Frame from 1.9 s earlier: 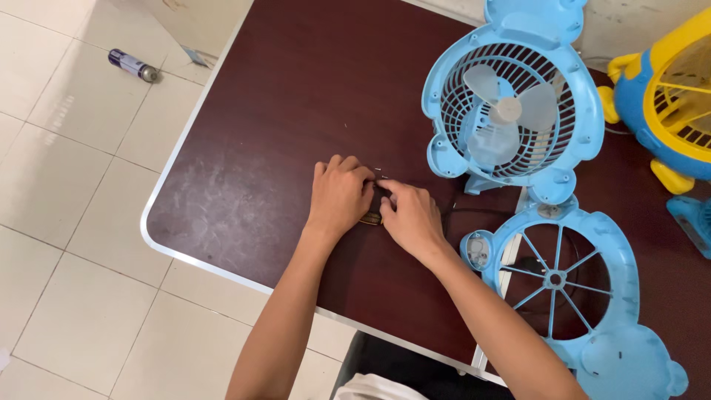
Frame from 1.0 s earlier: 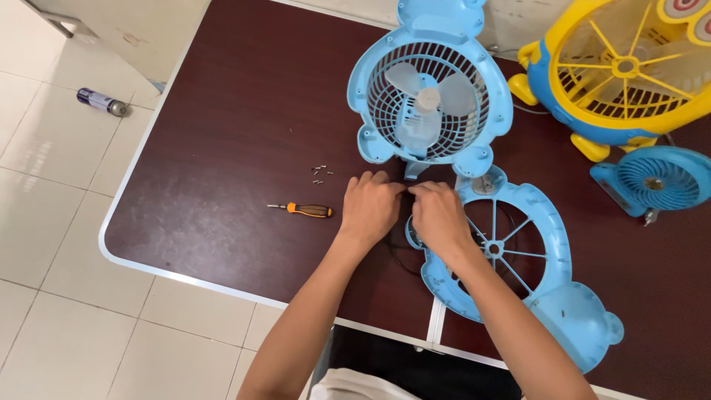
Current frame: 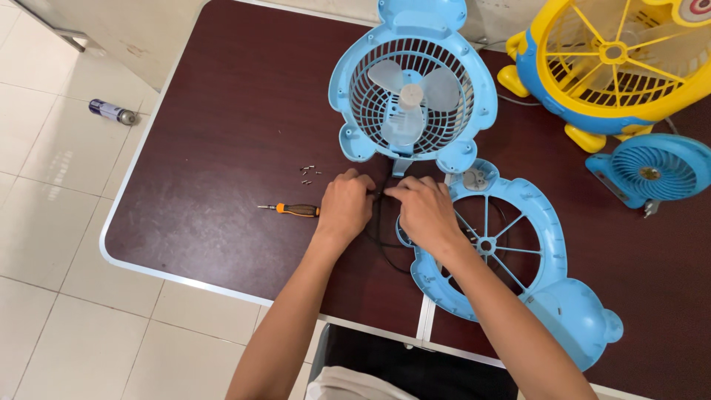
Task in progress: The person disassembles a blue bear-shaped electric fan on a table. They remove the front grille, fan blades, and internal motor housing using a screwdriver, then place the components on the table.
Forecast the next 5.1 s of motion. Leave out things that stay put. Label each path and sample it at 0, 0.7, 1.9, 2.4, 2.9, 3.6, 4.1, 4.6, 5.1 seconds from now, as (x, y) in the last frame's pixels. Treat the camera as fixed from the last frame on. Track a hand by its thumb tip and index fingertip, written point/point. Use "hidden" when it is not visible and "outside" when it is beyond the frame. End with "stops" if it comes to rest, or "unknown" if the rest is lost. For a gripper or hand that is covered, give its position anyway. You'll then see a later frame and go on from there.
blue bear-shaped front grille: (501, 257) (501, 257) (501, 257) (504, 254) (521, 253) (639, 287) outside outside (709, 254)
left hand: (369, 196)/(371, 187) (365, 198)/(364, 193) (377, 191)/(382, 183) (477, 240)/(506, 223) (483, 240)/(525, 228) (592, 295)/(618, 266) (693, 315)/outside outside (705, 292)/outside
right hand: (408, 203)/(389, 194) (382, 198)/(380, 193) (388, 198)/(390, 192) (490, 269)/(516, 235) (503, 267)/(522, 243) (635, 310)/(621, 279) outside outside outside

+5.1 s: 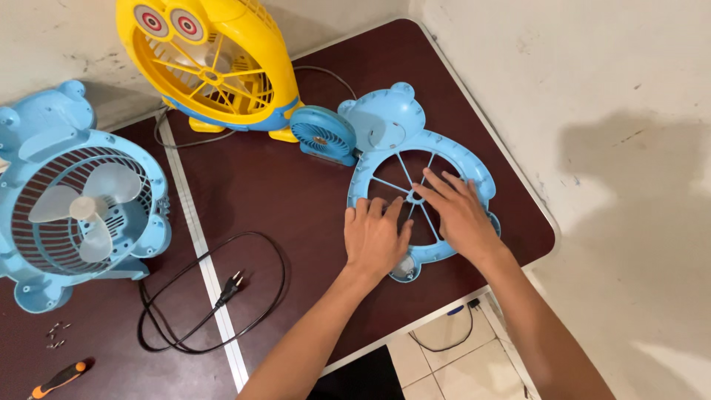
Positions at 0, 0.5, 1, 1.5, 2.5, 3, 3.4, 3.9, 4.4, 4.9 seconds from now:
blue bear-shaped fan body: (80, 206) (80, 206) (80, 206) (80, 206) (82, 235) (134, 249) (170, 270) (168, 289) stops
translucent three-blade fan propeller: (82, 208) (82, 208) (82, 208) (82, 208) (82, 208) (82, 208) (82, 208) (82, 208) (219, 263) (216, 265)
left hand: (409, 223)/(400, 198) (401, 223)/(399, 197) (285, 244)/(278, 221) (83, 284)/(64, 264) (23, 298)/outside (83, 312)/(61, 274) (118, 329)/(106, 291) (134, 345)/(105, 311) (177, 294)/(181, 265) (192, 318)/(167, 267)
right hand: (448, 211)/(416, 187) (434, 212)/(413, 189) (298, 224)/(272, 205) (153, 245)/(123, 208) (153, 230)/(117, 221) (213, 247)/(178, 234) (249, 268)/(218, 256) (252, 285)/(215, 256) (222, 288)/(176, 257) (216, 292)/(209, 262)

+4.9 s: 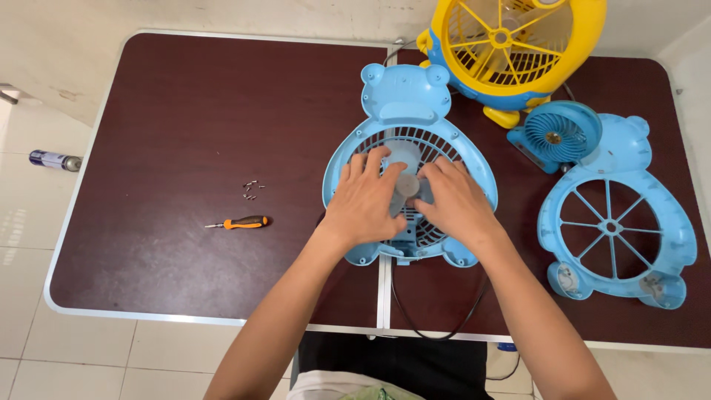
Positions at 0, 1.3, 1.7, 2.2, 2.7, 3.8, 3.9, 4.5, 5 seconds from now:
left hand: (399, 218)/(403, 166) (411, 208)/(389, 180) (399, 210)/(386, 190) (398, 210)/(387, 193) (400, 208)/(389, 188) (405, 183)/(384, 199) stops
right hand: (415, 207)/(421, 179) (413, 206)/(416, 177) (409, 205)/(420, 187) (408, 204)/(418, 187) (408, 206)/(418, 187) (411, 187)/(410, 187) stops

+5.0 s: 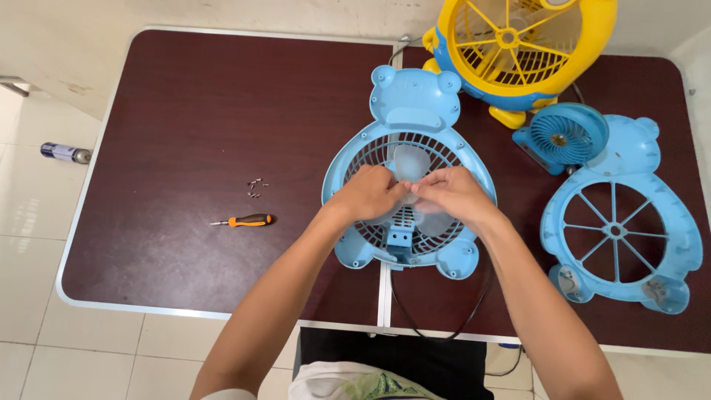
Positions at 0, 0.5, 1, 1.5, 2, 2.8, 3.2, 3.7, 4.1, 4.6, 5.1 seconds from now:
translucent three-blade fan propeller: (409, 192) (408, 193) (408, 195) (410, 189) (392, 158) (243, 143) (227, 150) (233, 148) (226, 147) (220, 141) (220, 141)
orange and black screwdriver: (246, 221) (246, 221) (246, 221) (246, 221) (246, 221) (246, 221) (246, 221) (246, 221) (246, 221) (251, 247) (255, 234)
left hand: (409, 184)/(387, 199) (408, 182)/(388, 198) (408, 183)/(385, 200) (411, 178)/(388, 199) (394, 190)/(379, 151) (228, 162)/(212, 140) (206, 161)/(191, 141) (209, 160)/(195, 139) (206, 160)/(186, 134) (216, 229)/(228, 218) (236, 247)/(240, 232)
right hand: (415, 187)/(417, 189) (414, 189)/(415, 193) (415, 189)/(415, 196) (420, 182)/(415, 192) (399, 154)/(398, 158) (253, 150)/(253, 141) (225, 153)/(233, 150) (230, 150)/(238, 147) (232, 146)/(238, 126) (241, 242)/(250, 224) (253, 241)/(258, 226)

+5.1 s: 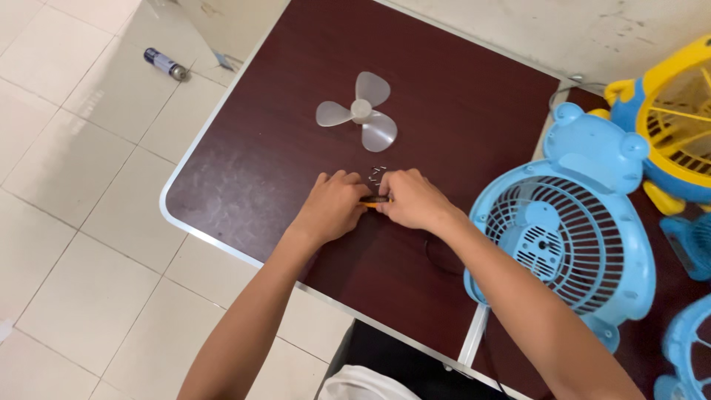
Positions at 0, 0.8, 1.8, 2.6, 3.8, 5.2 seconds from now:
orange and black screwdriver: (371, 202) (581, 185) (555, 211) stops
left hand: (362, 207)/(369, 195) (594, 209)/(591, 184) (560, 223)/(567, 203) (570, 218)/(592, 205) (580, 221)/(591, 195) (576, 220)/(575, 196)
right hand: (379, 208)/(385, 196) (581, 196)/(600, 175) (548, 220)/(563, 203) (546, 222)/(554, 205) (556, 222)/(557, 203) (548, 224)/(563, 212)

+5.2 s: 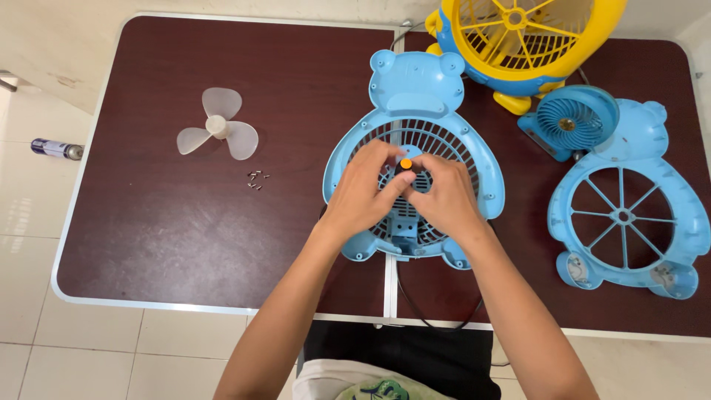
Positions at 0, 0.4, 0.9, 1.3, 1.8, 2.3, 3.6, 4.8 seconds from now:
left hand: (410, 177)/(401, 155) (416, 178)/(414, 164) (423, 185)/(392, 171) (408, 176)/(418, 161) (421, 176)/(390, 166) (402, 178)/(414, 156) (402, 183)/(419, 162) (406, 178)/(402, 153)
right hand: (402, 185)/(410, 168) (406, 191)/(409, 170) (403, 188)/(406, 168) (400, 185)/(408, 166) (403, 182)/(408, 167) (399, 184)/(402, 167) (406, 191)/(405, 168) (394, 185)/(395, 167)

